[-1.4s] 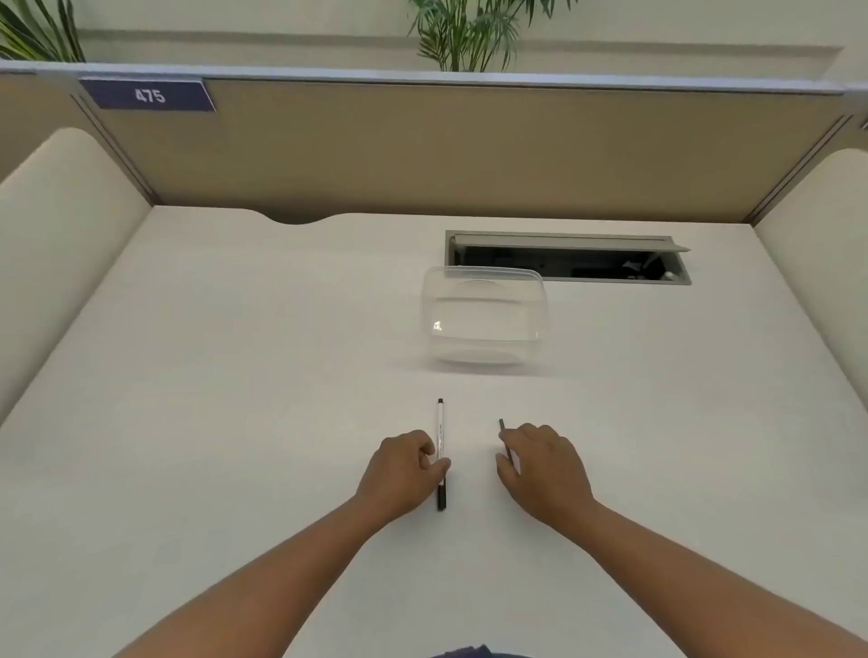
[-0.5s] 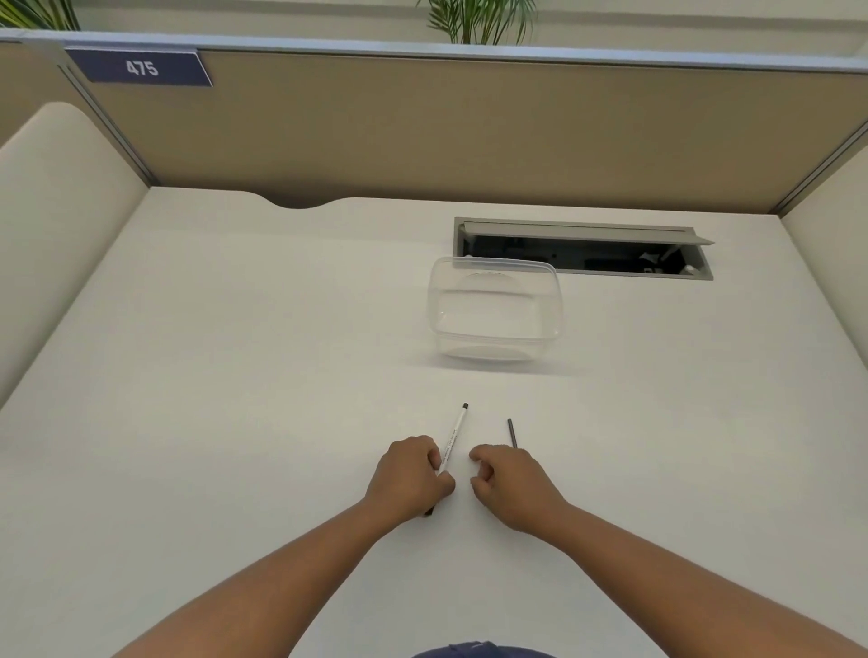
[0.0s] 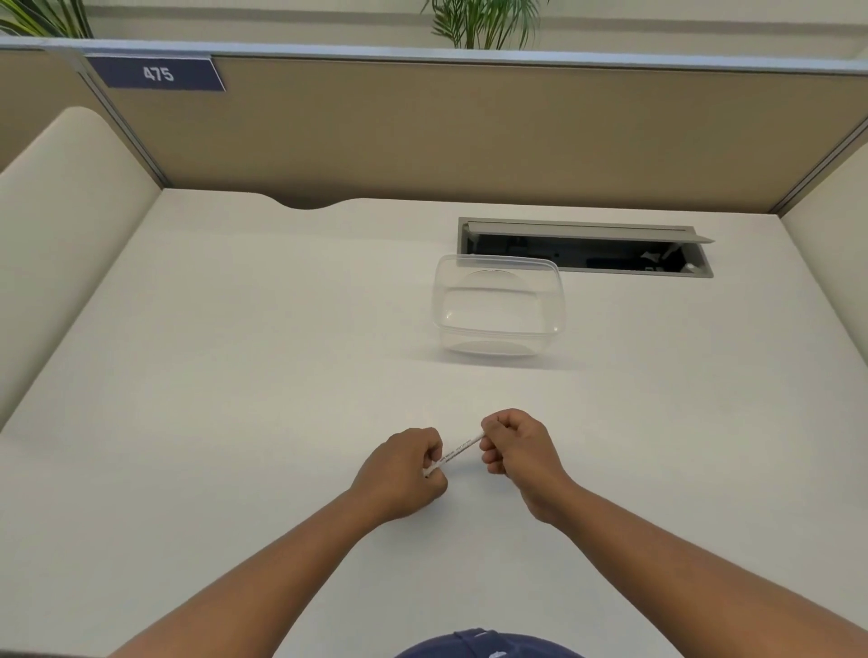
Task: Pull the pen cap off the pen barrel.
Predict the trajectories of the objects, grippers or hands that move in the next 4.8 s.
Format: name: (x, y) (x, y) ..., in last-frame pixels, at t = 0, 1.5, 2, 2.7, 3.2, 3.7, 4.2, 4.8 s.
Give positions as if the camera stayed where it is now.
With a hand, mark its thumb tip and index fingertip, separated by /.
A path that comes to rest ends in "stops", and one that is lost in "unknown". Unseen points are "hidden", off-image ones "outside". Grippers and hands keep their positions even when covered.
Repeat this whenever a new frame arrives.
white pen barrel with black end: (441, 463) (453, 487) (419, 487) (421, 492) (420, 488) stops
left hand: (435, 473)/(434, 464) (476, 482)/(462, 503) (476, 488)/(450, 508) (481, 494)/(454, 516) (478, 498)/(451, 511) (482, 492)/(458, 509) (484, 486)/(480, 478) (483, 485)/(476, 483)
right hand: (486, 423)/(483, 433) (488, 489)/(493, 489) (490, 497)/(494, 498) (494, 503)/(499, 507) (496, 506)/(500, 507) (500, 504)/(504, 506) (492, 490)/(494, 492) (488, 479)/(494, 491)

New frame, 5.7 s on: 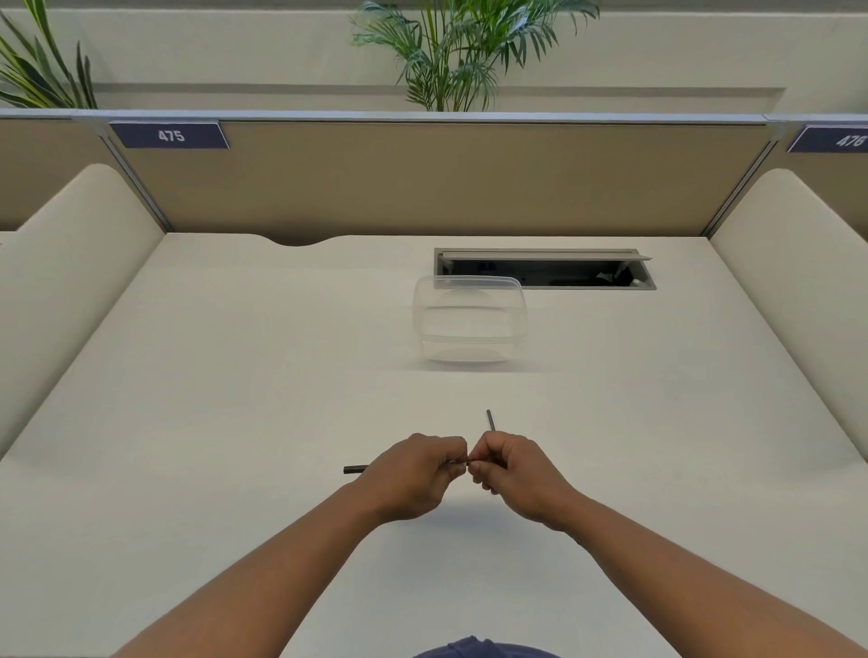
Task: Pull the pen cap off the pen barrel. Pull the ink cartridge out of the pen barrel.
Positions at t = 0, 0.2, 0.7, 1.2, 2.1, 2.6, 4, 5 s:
white pen barrel with black end: (403, 465) (400, 465) (401, 466) (404, 466) (447, 421) (429, 444) (482, 415) (481, 411)
short black pen cap: (471, 461) (471, 462) (468, 462) (478, 463) (536, 425) (530, 423) hidden hidden
left hand: (457, 462)/(450, 473) (455, 461)/(457, 470) (456, 462)/(455, 466) (460, 463)/(459, 467) (454, 418)/(460, 418) (447, 407)/(456, 404) (444, 421)/(442, 419) (416, 486)/(433, 404)
right hand: (477, 467)/(474, 470) (472, 469)/(472, 466) (475, 459)/(474, 467) (488, 471)/(488, 462) (539, 439)/(540, 439) (530, 434)/(536, 434) (473, 420)/(474, 413) (480, 412)/(481, 415)

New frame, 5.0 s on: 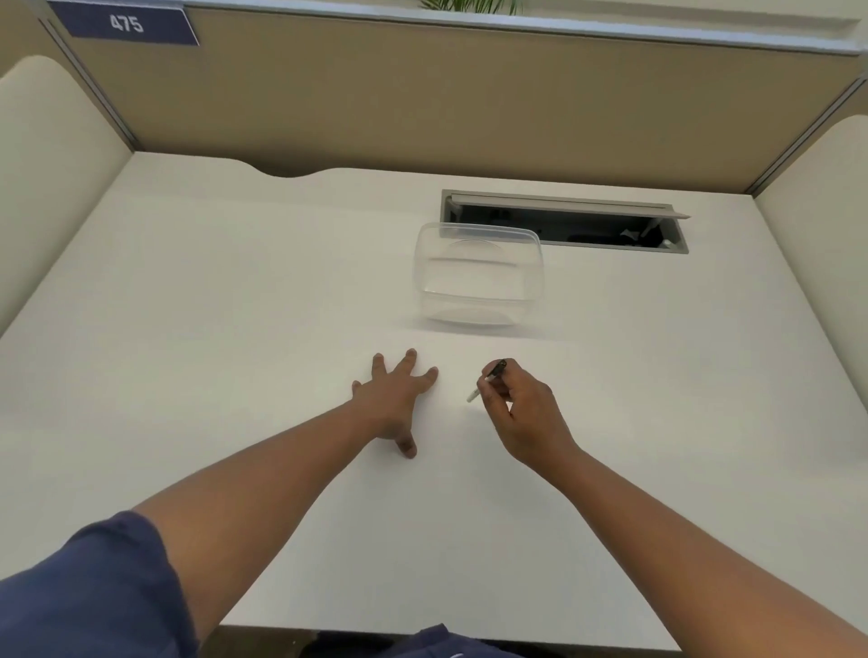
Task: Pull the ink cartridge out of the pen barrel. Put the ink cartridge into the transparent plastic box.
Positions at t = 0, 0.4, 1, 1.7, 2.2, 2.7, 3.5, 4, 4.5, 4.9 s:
white pen barrel with black end: (486, 384) (487, 391) (486, 389) (493, 382) (490, 376) (436, 359) (420, 389) (399, 393) (406, 382) (409, 370)
blue ink cartridge: hidden hidden hidden (473, 412) hidden hidden (478, 418) (479, 383) (481, 293) (470, 277)
left hand: (408, 456)/(431, 368) (407, 457)/(431, 367) (407, 457)/(430, 367) (442, 439)/(440, 375) (473, 406)/(481, 408) (470, 399)/(469, 394) (421, 401)/(450, 402) (403, 397)/(433, 384) (407, 396)/(437, 376) (411, 380)/(439, 360)
right hand: (484, 386)/(484, 388) (483, 389)/(487, 396) (484, 388)/(488, 400) (487, 382)/(491, 388) (483, 385)/(483, 381) (473, 412)/(473, 413) (474, 414)/(478, 421) (496, 382)/(491, 392) (501, 296)/(490, 302) (493, 275)/(478, 281)

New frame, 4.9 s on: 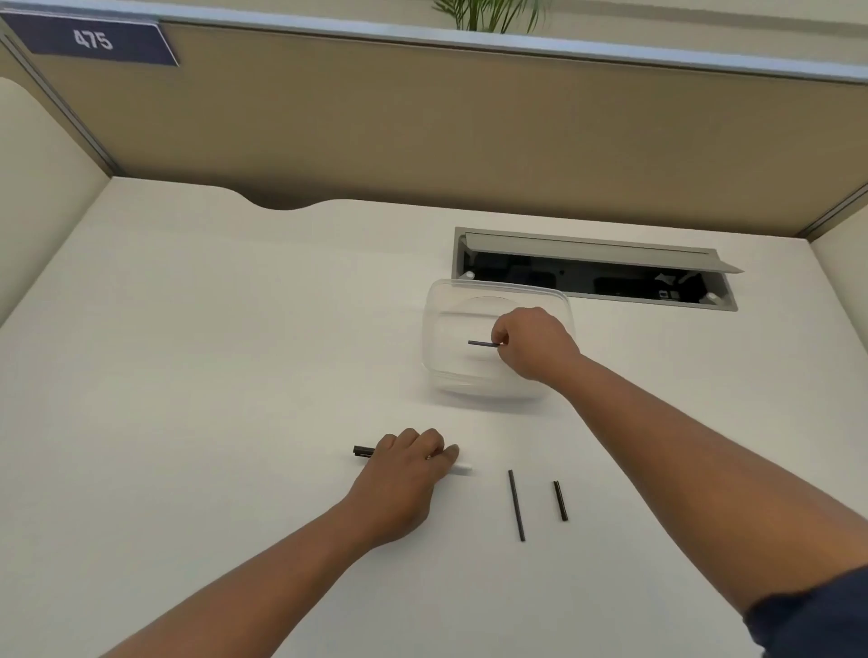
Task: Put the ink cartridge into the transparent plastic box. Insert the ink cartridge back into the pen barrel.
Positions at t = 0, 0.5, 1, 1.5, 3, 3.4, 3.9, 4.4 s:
white pen barrel with black end: (414, 460) (413, 458) (411, 461) (405, 496) (445, 538) stops
dark grey ink cartridge: (517, 505) (517, 505) (517, 505) (517, 505) (509, 523) (510, 531) hidden hidden
left hand: (416, 473)/(450, 447) (420, 468)/(449, 445) (419, 469)/(450, 444) (416, 506)/(450, 479) (435, 548)/(459, 536) (440, 548)/(464, 538) (446, 541)/(468, 534) (441, 537)/(463, 536)
right hand: (515, 344)/(497, 348) (510, 353)/(493, 357) (508, 341)/(498, 343) (525, 477)/(517, 475) (509, 523)/(514, 521) (509, 525)/(515, 531) (516, 530)/(510, 518) (573, 532)/(568, 513)

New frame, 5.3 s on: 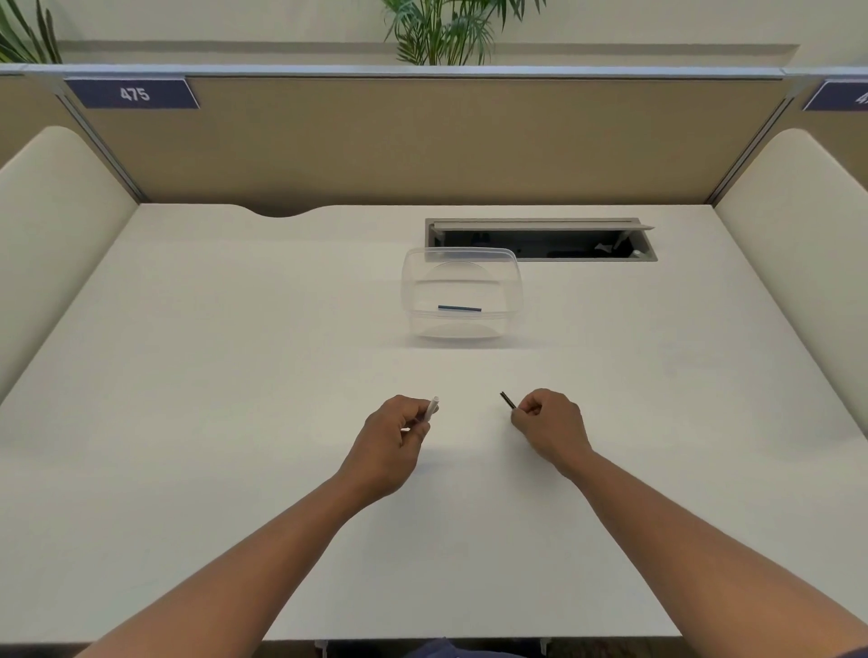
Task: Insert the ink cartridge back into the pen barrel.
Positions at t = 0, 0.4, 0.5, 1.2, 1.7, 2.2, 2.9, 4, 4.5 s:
short black pen cap: (509, 402) (470, 389) (465, 389) (470, 402) (471, 403) (471, 404) hidden hidden hidden
left hand: (423, 420)/(439, 413) (428, 418)/(445, 412) (429, 418)/(447, 412) (425, 419)/(443, 410) (433, 419)/(453, 405) (438, 416)/(455, 409) (448, 412)/(459, 417) (461, 414)/(471, 424) (457, 419)/(464, 432)
right hand: (518, 416)/(518, 418) (483, 399)/(483, 395) (480, 399)/(478, 394) (488, 406)/(478, 404) (472, 410)/(469, 415) (479, 403)/(476, 416) (477, 403)/(484, 425) (478, 396)/(484, 435) (479, 411)/(481, 440)

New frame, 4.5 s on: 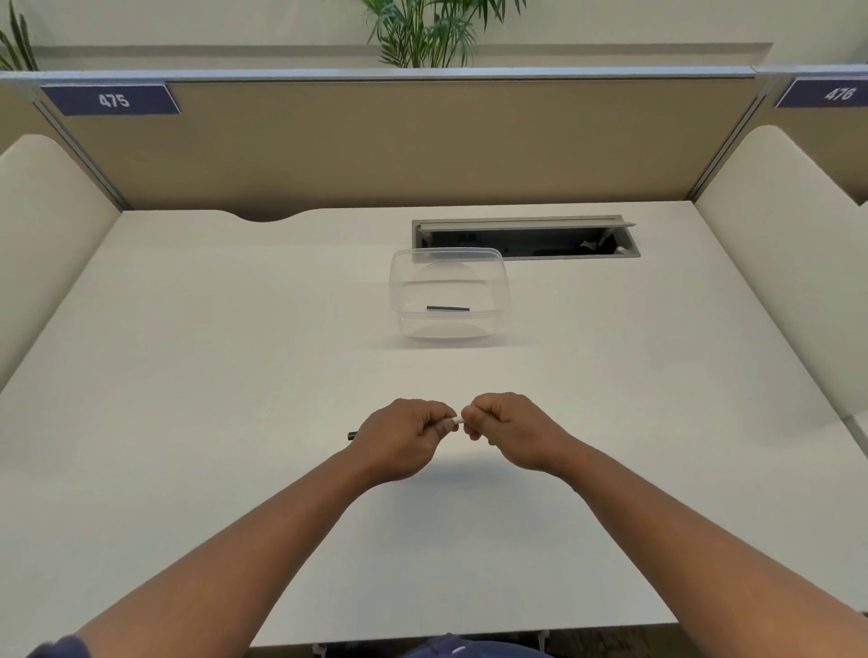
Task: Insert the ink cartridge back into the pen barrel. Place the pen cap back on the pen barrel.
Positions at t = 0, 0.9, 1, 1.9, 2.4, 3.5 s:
white pen barrel with black end: (408, 427) (441, 423) (447, 409) (453, 405) stops
left hand: (447, 417)/(454, 430) (440, 416)/(445, 420) (420, 406)/(426, 413) (398, 402)/(406, 391) (407, 407)/(411, 408) (404, 409)/(407, 398)
right hand: (468, 409)/(471, 437) (474, 413)/(473, 433) (485, 408)/(483, 423) (501, 405)/(490, 398) stops

